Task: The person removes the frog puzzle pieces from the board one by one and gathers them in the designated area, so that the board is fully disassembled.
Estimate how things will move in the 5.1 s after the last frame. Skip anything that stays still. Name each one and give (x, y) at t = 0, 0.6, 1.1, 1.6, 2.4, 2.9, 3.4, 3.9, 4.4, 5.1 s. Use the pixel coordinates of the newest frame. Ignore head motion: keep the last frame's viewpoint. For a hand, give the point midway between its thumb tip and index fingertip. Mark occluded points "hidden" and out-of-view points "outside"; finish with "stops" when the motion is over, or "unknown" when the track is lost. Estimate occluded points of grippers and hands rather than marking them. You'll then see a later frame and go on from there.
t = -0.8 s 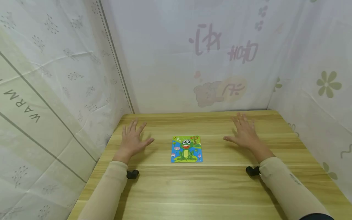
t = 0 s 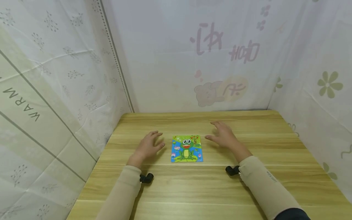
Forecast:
left hand: (159, 139) (169, 145) (172, 148) (173, 150) stops
right hand: (205, 130) (193, 133) (188, 135) (184, 140) (177, 142) (176, 143) (177, 143) (177, 142) (176, 139) (177, 139)

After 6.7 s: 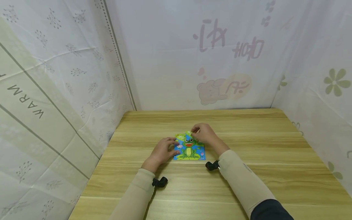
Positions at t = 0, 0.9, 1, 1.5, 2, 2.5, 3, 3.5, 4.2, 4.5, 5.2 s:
green and blue corner puzzle piece: (188, 136) (201, 135) (203, 135) (208, 136) (211, 137) (212, 139) (212, 139) (213, 139) (213, 140) (213, 140) hidden
right hand: (188, 134) (201, 134) (202, 134) (208, 134) (211, 135) (212, 136) (212, 136) (212, 136) (211, 134) (207, 133) (194, 136)

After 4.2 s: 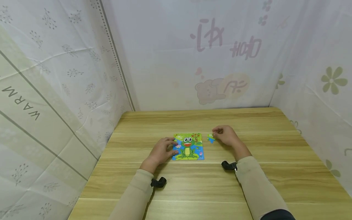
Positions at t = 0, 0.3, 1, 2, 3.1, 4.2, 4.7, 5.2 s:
right hand: (210, 133) (205, 132) (193, 136) (186, 139) (187, 137) (188, 137) (189, 137) (194, 136)

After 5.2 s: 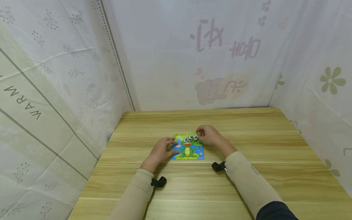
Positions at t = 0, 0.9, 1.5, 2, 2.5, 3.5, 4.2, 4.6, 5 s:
frog eyes puzzle piece: (193, 136) (201, 135) (209, 133) (217, 134) (224, 135) stops
right hand: (194, 136) (201, 135) (210, 133) (218, 134) (224, 135) (225, 136) (225, 136) (224, 132) (213, 133)

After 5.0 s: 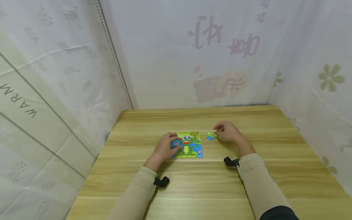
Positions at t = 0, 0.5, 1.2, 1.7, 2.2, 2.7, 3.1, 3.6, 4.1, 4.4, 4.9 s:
left hand: (178, 144) (186, 146) (188, 148) stops
right hand: (211, 132) (198, 134) (193, 137) (193, 138) (194, 137) (193, 137) (193, 137) (193, 138) (194, 137) (196, 136) (200, 135)

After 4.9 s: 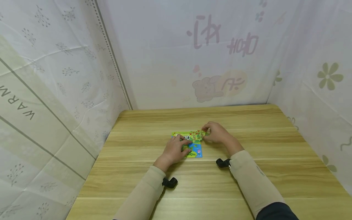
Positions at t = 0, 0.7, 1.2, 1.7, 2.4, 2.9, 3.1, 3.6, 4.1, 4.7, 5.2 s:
green corner puzzle piece with cattails: (201, 134) (212, 134) (223, 132) (232, 134) (235, 134) stops
left hand: (188, 147) (188, 147) (188, 147) (188, 147) (188, 147) (188, 147) (188, 147) (185, 146) (175, 146) (170, 149) (171, 152)
right hand: (199, 134) (209, 134) (221, 132) (230, 135) (233, 136) (234, 136) (232, 133) (222, 125) (211, 126) (194, 129) (181, 136)

